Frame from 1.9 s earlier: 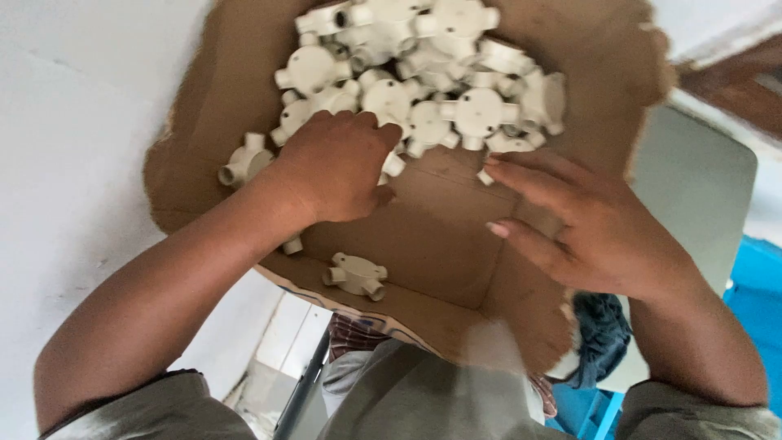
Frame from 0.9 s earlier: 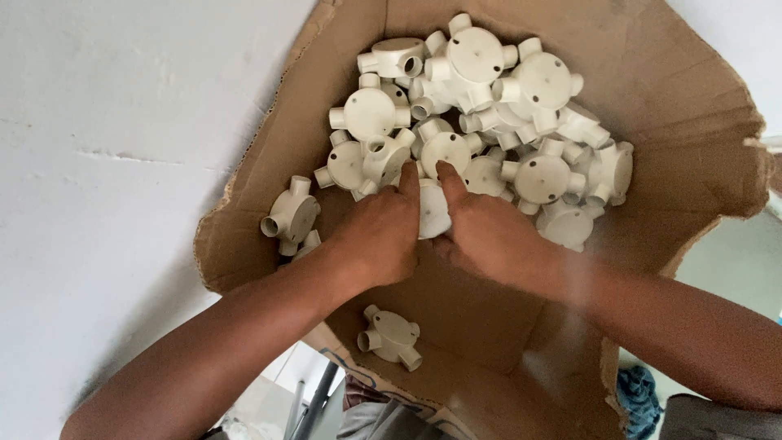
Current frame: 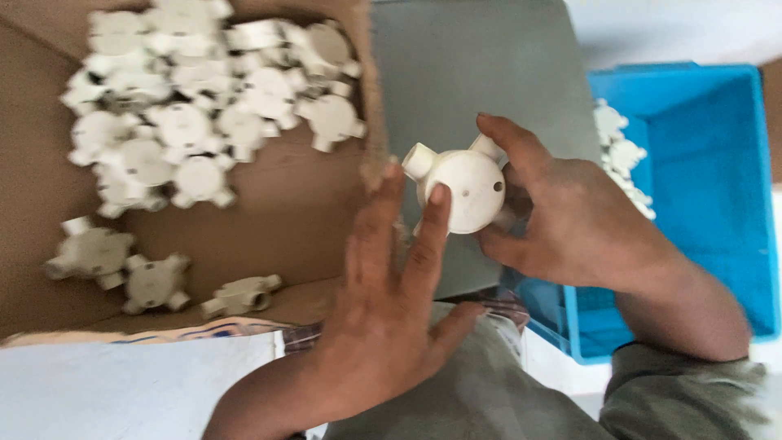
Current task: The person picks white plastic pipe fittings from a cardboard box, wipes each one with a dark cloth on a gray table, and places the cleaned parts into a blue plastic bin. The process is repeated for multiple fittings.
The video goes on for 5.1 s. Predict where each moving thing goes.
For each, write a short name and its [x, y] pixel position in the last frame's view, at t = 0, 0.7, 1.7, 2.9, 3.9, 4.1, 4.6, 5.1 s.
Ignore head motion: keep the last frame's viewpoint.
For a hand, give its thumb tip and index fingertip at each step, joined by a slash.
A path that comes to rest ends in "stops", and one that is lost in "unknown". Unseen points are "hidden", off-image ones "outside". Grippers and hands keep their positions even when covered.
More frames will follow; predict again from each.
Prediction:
white round plastic pipe fitting: [464, 192] [464, 198] [459, 226] [439, 201] [460, 197] [467, 206] [463, 204] [456, 206]
dark blue cloth: [509, 224] [509, 224] [471, 189] [467, 198] [472, 199] [489, 204] [475, 212] [476, 178]
left hand: [486, 303]/[441, 196] [485, 216]/[465, 162] [477, 233]/[467, 183] [470, 212]/[446, 167] [481, 229]/[455, 179] [489, 235]/[465, 176] [482, 231]/[463, 166] [476, 228]/[459, 178]
right hand: [482, 238]/[484, 118] [496, 222]/[518, 159] [478, 190]/[478, 169] [459, 215]/[459, 190] [461, 209]/[465, 195] [485, 206]/[491, 196] [473, 222]/[473, 206] [472, 183]/[476, 167]

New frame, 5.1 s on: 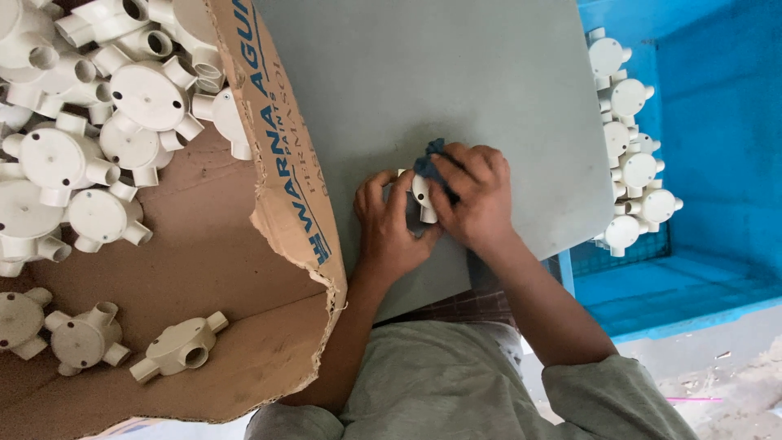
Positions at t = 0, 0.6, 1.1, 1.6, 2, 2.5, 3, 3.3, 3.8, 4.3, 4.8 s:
white round plastic pipe fitting: [426, 189] [420, 186] [431, 180] [426, 188] [411, 177] [423, 179] [411, 187] [423, 188] [413, 192] [426, 190] [437, 186]
dark blue cloth: [437, 166] [435, 176] [465, 177] [452, 189] [442, 182] [442, 179] [426, 167] [437, 158] [428, 157] [443, 148] [451, 206]
left hand: [444, 226]/[414, 171] [445, 223]/[409, 167] [455, 224]/[410, 168] [414, 211]/[419, 178] [421, 205]/[390, 161] [435, 207]/[413, 174] [432, 205]/[397, 158] [435, 210]/[399, 160] [430, 208]/[392, 158] [445, 226]/[414, 166] [442, 229]/[414, 170]
right hand: [430, 178]/[432, 158] [429, 185]/[426, 165] [463, 201]/[462, 179] [444, 212]/[445, 198] [433, 213]/[433, 197] [430, 206]/[427, 186] [417, 181]/[415, 160] [429, 170]/[428, 156] [411, 176]/[410, 165] [432, 159]/[435, 150] [442, 225]/[438, 210]

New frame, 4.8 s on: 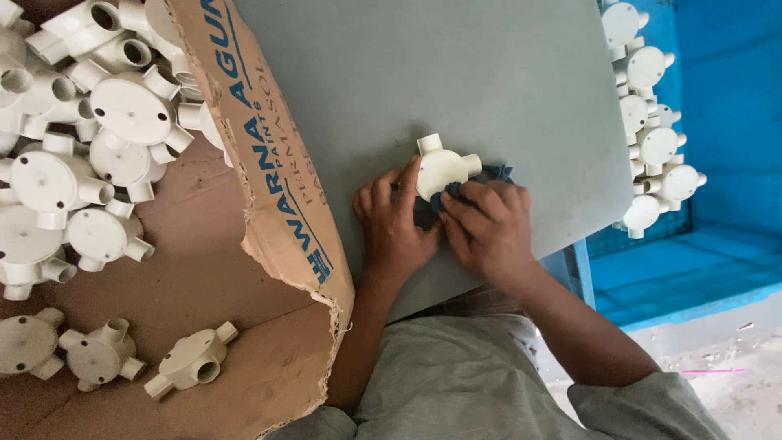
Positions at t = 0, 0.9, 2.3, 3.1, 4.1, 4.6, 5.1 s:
white round plastic pipe fitting: [441, 175] [434, 170] [435, 171] [422, 174] [416, 181] [420, 184] [410, 177]
dark blue cloth: [457, 196] [455, 169] [475, 168] [422, 155] [451, 181] [463, 189] [458, 205]
left hand: [449, 219]/[415, 160] [452, 213]/[412, 154] [450, 214]/[410, 152] [446, 213]/[403, 156] [430, 211]/[415, 163] [438, 211]/[411, 165] [428, 200]/[398, 159]
right hand: [448, 216]/[443, 200] [453, 168]/[449, 157] [468, 186]/[468, 169] [428, 152]/[418, 138] [445, 201]/[442, 175] [473, 168]/[467, 168] [474, 211]/[469, 185]

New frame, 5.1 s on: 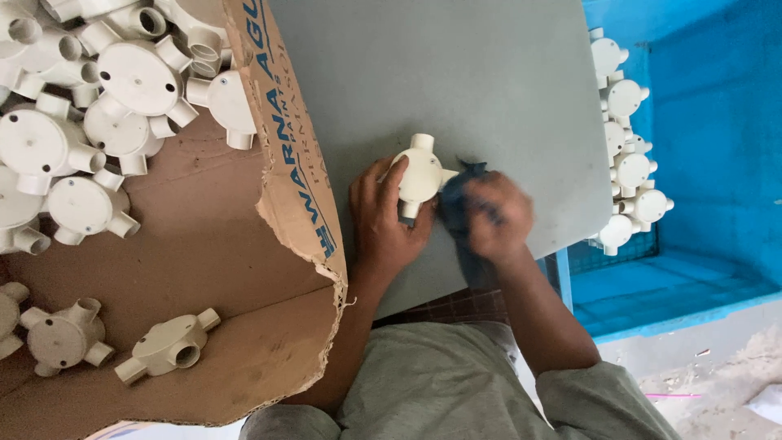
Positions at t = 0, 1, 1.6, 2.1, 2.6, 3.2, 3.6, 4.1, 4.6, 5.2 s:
white round plastic pipe fitting: [417, 176] [410, 181] [414, 177] [419, 182] [411, 181] [425, 188] [432, 184] [423, 197] stops
dark blue cloth: [461, 205] [457, 196] [455, 175] [466, 215] [468, 188] [468, 220] [469, 230] [472, 245] [474, 194] [465, 214]
left hand: [431, 200]/[407, 157] [433, 217]/[416, 161] [442, 213]/[413, 168] [427, 213]/[427, 174] [440, 222]/[429, 177] [450, 231]/[431, 181] [442, 222]/[429, 166] [435, 220]/[417, 167] [428, 229]/[423, 179] [441, 241]/[431, 176]
right hand: [476, 212]/[473, 186] [446, 216]/[433, 199] [455, 199]/[443, 189] [454, 170]/[448, 161] [445, 174]/[445, 150] [457, 172]/[445, 154] [475, 160]/[461, 165] [457, 183]/[451, 183] [446, 189]/[445, 163] [444, 179]/[452, 167]

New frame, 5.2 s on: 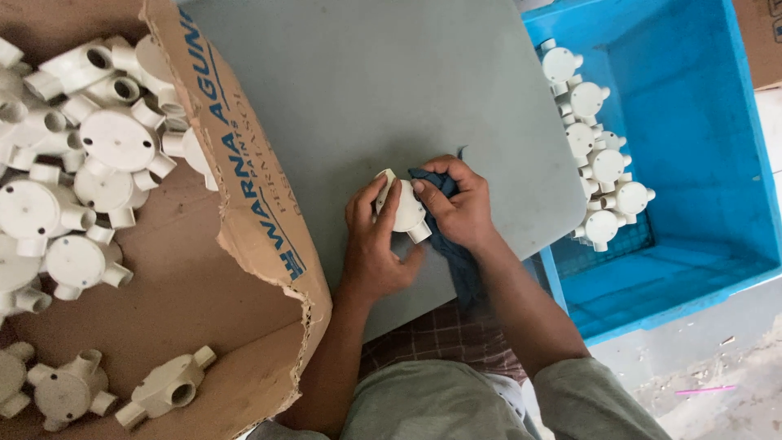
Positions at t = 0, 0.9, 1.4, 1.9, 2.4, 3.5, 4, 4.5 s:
white round plastic pipe fitting: [402, 205] [388, 203] [401, 217] [384, 201] [383, 211] [390, 205] [388, 205] [375, 202]
dark blue cloth: [442, 214] [457, 219] [443, 231] [439, 218] [430, 203] [434, 213] [437, 215] [434, 225]
left hand: [422, 243]/[402, 180] [425, 234]/[373, 178] [413, 249]/[401, 195] [404, 229]/[377, 176] [406, 230]/[389, 191] [417, 237]/[386, 186] [413, 246]/[362, 198] [412, 231]/[372, 208]
right hand: [417, 184]/[423, 171] [413, 219]/[401, 206] [426, 181]/[412, 186] [426, 197]/[429, 178] [406, 206]/[400, 181] [409, 194]/[400, 170] [417, 209]/[410, 163] [419, 180]/[424, 188]

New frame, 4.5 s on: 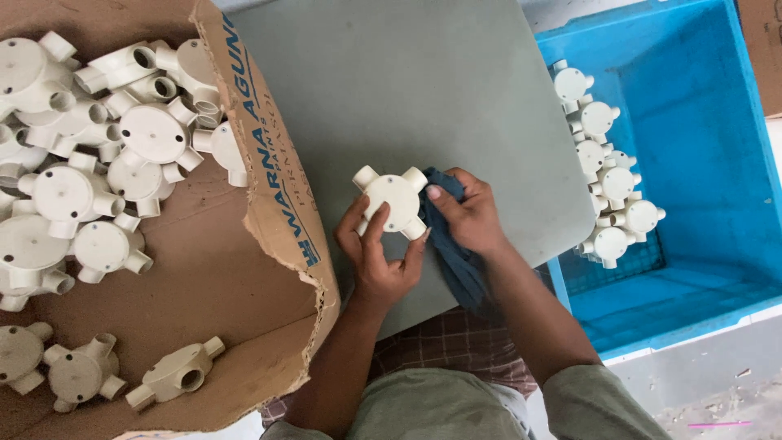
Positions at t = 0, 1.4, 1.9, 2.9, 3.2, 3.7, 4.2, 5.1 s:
white round plastic pipe fitting: [391, 203] [742, 182] [776, 159] [742, 171] [771, 153] [705, 143] [673, 150] [664, 149]
dark blue cloth: [445, 232] [416, 185] [416, 185] [416, 185] hidden hidden hidden hidden
left hand: [424, 233]/[388, 208] [722, 244]/[760, 142] [745, 209]/outside [759, 176]/outside [754, 144]/[775, 117] [695, 144]/[716, 122] [678, 151]/[681, 134] [663, 152]/[658, 140]
right hand: [433, 187]/[437, 195] [771, 195]/[772, 167] outside [767, 193]/outside [774, 180]/outside [697, 169]/[702, 162] [668, 170]/[667, 166] [679, 156]/[662, 163]

